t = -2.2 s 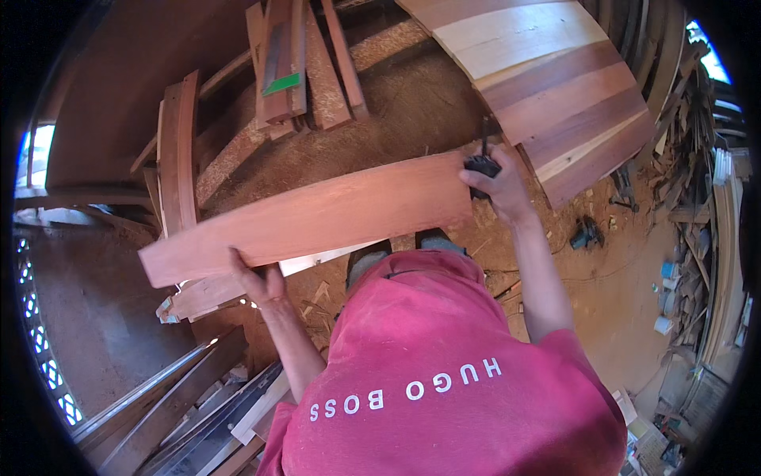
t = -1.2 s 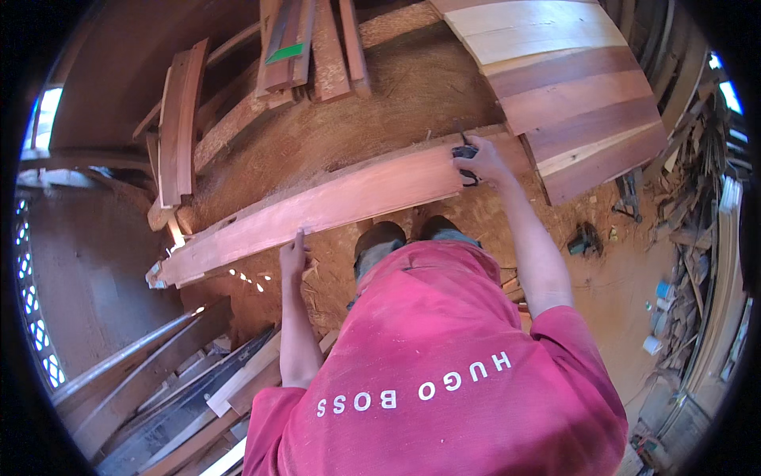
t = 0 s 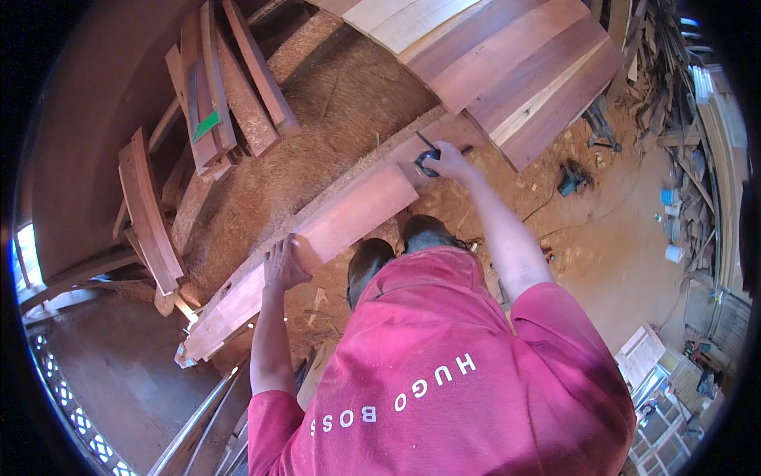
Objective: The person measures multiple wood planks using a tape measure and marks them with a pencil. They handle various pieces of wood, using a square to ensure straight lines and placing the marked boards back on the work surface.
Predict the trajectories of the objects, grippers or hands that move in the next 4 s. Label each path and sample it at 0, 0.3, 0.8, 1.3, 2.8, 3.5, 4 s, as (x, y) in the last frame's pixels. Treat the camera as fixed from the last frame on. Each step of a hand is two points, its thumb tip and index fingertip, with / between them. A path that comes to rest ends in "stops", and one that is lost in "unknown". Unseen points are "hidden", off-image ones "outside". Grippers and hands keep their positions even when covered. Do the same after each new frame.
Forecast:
smooth reddish plank: (304, 245) (305, 244) (302, 244) (306, 249) (328, 240) (328, 240) (316, 237)
black tape measure: (428, 162) (424, 161) (425, 160) (425, 158) (412, 283) (414, 276) (437, 156)
black pen: (427, 143) (432, 137) (413, 203) (440, 146) hidden hidden (427, 146)
left hand: (306, 278)/(291, 235) (305, 277)/(290, 233) (306, 278)/(291, 234) (314, 277)/(289, 232) (355, 193)/(355, 188) (355, 197)/(348, 179) (325, 276)/(308, 235)
right hand: (423, 161)/(431, 153) (431, 154)/(441, 142) (420, 208)/(416, 192) (427, 164)/(439, 150) (402, 288)/(414, 273) (403, 279)/(414, 261) (433, 160)/(438, 142)

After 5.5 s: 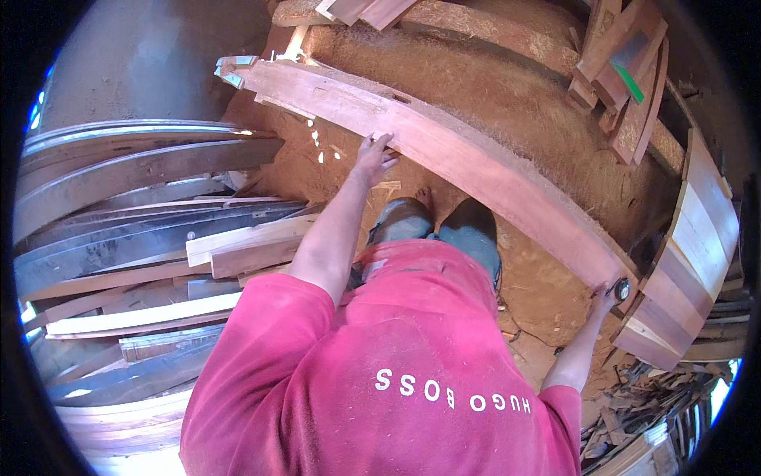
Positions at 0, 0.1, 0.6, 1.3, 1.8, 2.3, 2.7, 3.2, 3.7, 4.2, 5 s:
reddish plank with grey patches: (390, 12) (390, 12) (390, 12) (390, 12) (390, 12) (390, 12) (390, 12) outside outside outside outside
black pen: hidden hidden hidden hidden hidden hidden hidden (449, 282) (446, 113) (448, 71) (345, 100)
left hand: (392, 138)/(377, 135) (393, 134)/(375, 135) (390, 137)/(381, 136) (383, 145)/(371, 143) (382, 149)/(372, 147) (370, 142)/(347, 130) (372, 45)/(363, 45) (391, 26)/(392, 29) (397, 41)/(409, 20) (391, 82)/(406, 62) (386, 23)/(405, 53)
right hand: (607, 279)/(599, 287) (605, 281)/(599, 289) (603, 283)/(598, 286) (600, 284)/(592, 291) (601, 282)/(593, 289) (603, 278)/(597, 284) (504, 279)/(504, 288) (421, 265)/(421, 276) (429, 98)/(433, 108) (422, 60)/(428, 79) (307, 80)/(353, 82)

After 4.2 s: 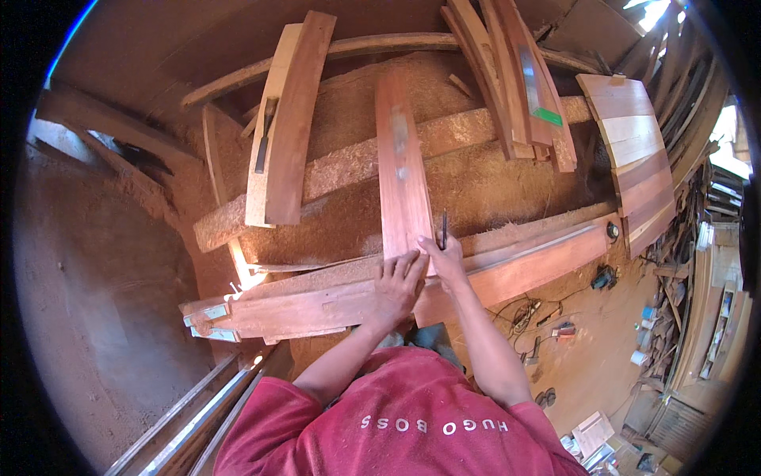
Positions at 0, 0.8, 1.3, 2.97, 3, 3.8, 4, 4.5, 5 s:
reddish plank with grey patches: (402, 173) (439, 278) (414, 300) (429, 271) (428, 270) (468, 238) (477, 207) (491, 213) (483, 208)
black pen: (444, 231) (509, 365) (510, 419) (537, 411) (537, 410) (589, 377) (617, 320) (627, 326) (628, 323)
left hand: (418, 277)/(424, 257) (407, 248)/(438, 263) (388, 253)/(410, 271) (386, 234)/(430, 236) (386, 233)/(431, 235) (411, 226)/(455, 216) (391, 253)/(422, 246) (389, 255)/(414, 252) (389, 249)/(413, 240)
right hand: (422, 238)/(428, 244) (481, 376)/(486, 345) (457, 431)/(487, 391) (488, 429)/(516, 380) (489, 429)/(517, 380) (565, 376)/(615, 314) (590, 334)/(638, 264) (592, 347)/(645, 274) (584, 353)/(650, 268)

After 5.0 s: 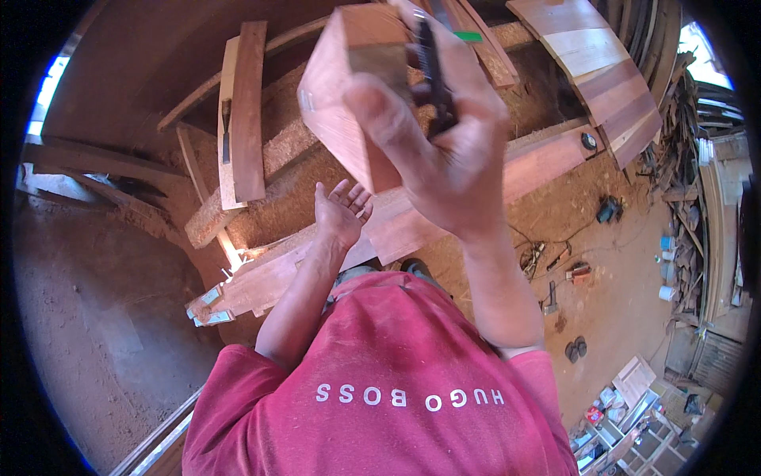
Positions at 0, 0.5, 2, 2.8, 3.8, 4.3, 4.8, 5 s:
reddish plank with grey patches: (338, 93) (404, 148) (435, 233) (531, 171) (519, 174) stops
black pen: (432, 71) (542, 244) (565, 222) (590, 130) (575, 162) (567, 159) (571, 158) (579, 157)
left hand: (323, 183)/(350, 175) (333, 137)/(362, 136) (290, 251)/(305, 200) (343, 251)/(346, 247) (380, 268)/(356, 246) (382, 263)/(367, 258) (386, 261)/(371, 258) (393, 260)/(379, 256)
right hand: (341, 105)/(403, 8) (494, 202)/(520, 175) (559, 230)/(552, 235) (586, 137)/(584, 135) (579, 171)/(580, 166) (573, 167)/(576, 165) stops

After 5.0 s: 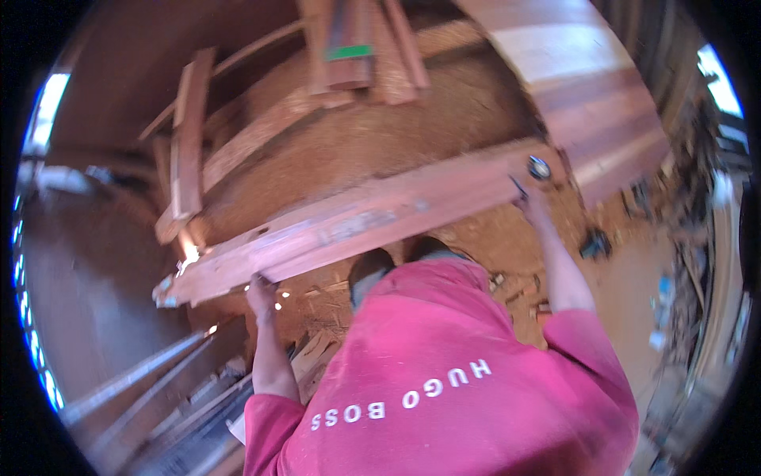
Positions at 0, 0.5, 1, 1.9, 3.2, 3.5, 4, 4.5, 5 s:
reddish plank with grey patches: (383, 215) (371, 219) (357, 224) stops
brown plank with a small hole: (193, 131) (193, 131) (193, 131) (196, 129) (190, 224) (187, 266) (154, 256) (145, 242) (153, 240)
black pen: (518, 187) (525, 190) (537, 206) hidden (373, 294) (311, 296) (157, 319) (127, 302) (127, 297)
left hand: (277, 281)/(265, 276) (281, 282)/(266, 277) (281, 291)/(260, 272) (205, 207)/(193, 202) (220, 297)/(220, 281) (215, 326)/(225, 305) (152, 313)/(160, 291) (132, 301)/(138, 281) (127, 299)/(135, 279)
right hand: (511, 197)/(514, 191) (521, 197)/(524, 195) (525, 212)/(529, 205) (397, 348)/(399, 353) (361, 296)/(366, 295) (293, 299)/(302, 292) (146, 321)/(137, 292) (120, 301)/(114, 279) (122, 297)/(117, 274)

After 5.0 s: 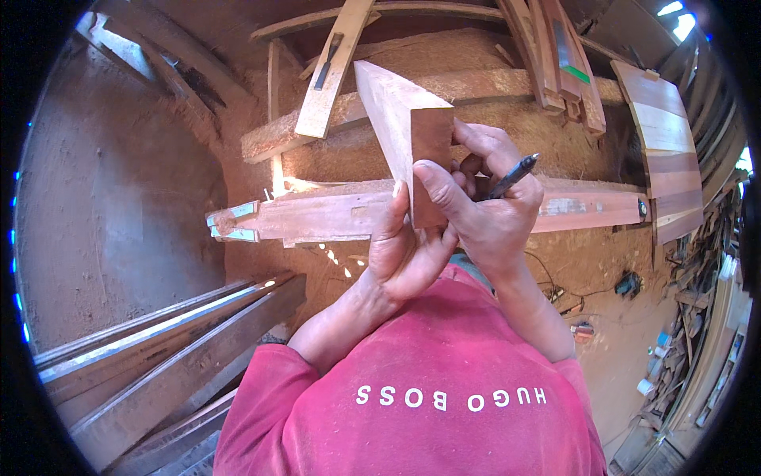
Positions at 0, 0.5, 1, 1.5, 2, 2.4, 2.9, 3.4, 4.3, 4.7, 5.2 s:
brown plank with a small hole: (402, 125) (408, 127) (440, 148) (445, 179) (503, 204) (533, 253) (538, 251) (604, 299) (637, 300) (614, 249) (581, 224)
black pen: (510, 178) (507, 157) (524, 235) (495, 306) (611, 316) (622, 333) (618, 330) (653, 359) (706, 368) (684, 315) (635, 289)
left hand: (384, 187)/(434, 159) (407, 187)/(442, 157) (401, 166)/(423, 173) (386, 127)/(389, 129) (421, 161)/(419, 146) (502, 261)/(489, 223) (555, 319)/(539, 262) (458, 249)/(483, 192) (422, 180)/(454, 170) (392, 163)/(421, 148) (461, 144)/(479, 139)
right hand: (421, 174)/(451, 128) (433, 165)/(465, 125) (490, 226)/(510, 216) (514, 281)/(504, 260) (596, 306)/(593, 296) (615, 321)/(609, 313) (615, 322)/(605, 311) (651, 349)/(648, 327) (668, 377)/(706, 326) (656, 305)/(674, 282) (621, 277)/(632, 267)

